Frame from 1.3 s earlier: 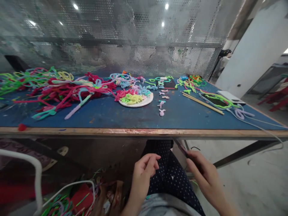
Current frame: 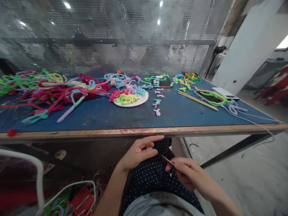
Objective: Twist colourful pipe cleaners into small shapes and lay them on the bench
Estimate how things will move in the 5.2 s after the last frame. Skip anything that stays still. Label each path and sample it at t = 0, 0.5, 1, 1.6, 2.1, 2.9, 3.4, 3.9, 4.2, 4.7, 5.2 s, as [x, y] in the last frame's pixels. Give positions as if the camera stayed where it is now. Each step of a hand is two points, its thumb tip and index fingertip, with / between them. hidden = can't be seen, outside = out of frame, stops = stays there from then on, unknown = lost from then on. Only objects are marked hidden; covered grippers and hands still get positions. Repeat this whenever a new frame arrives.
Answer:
slim maroon tool with a dark pointed tip: [169, 161] [170, 150] [172, 145] [169, 148] [169, 148] [169, 145] [165, 144] [162, 135] [161, 130] [157, 140] [190, 147]
left hand: [158, 151]/[163, 137] [158, 143]/[162, 142] [155, 133]/[159, 136] [155, 144]/[155, 155] [159, 139]/[157, 118] [167, 137]/[163, 128] [173, 140]/[159, 125] [171, 143]/[165, 132] [173, 146]/[167, 130] [143, 120]/[157, 122] [151, 137]/[147, 135]
right hand: [171, 161]/[167, 172] [176, 153]/[171, 163] [175, 148]/[174, 157] [173, 150]/[172, 162] [174, 150]/[172, 163] [174, 146]/[171, 160] [169, 145]/[167, 157] [166, 138]/[170, 153] [163, 133]/[159, 140] [160, 142]/[155, 151] [193, 155]/[191, 153]

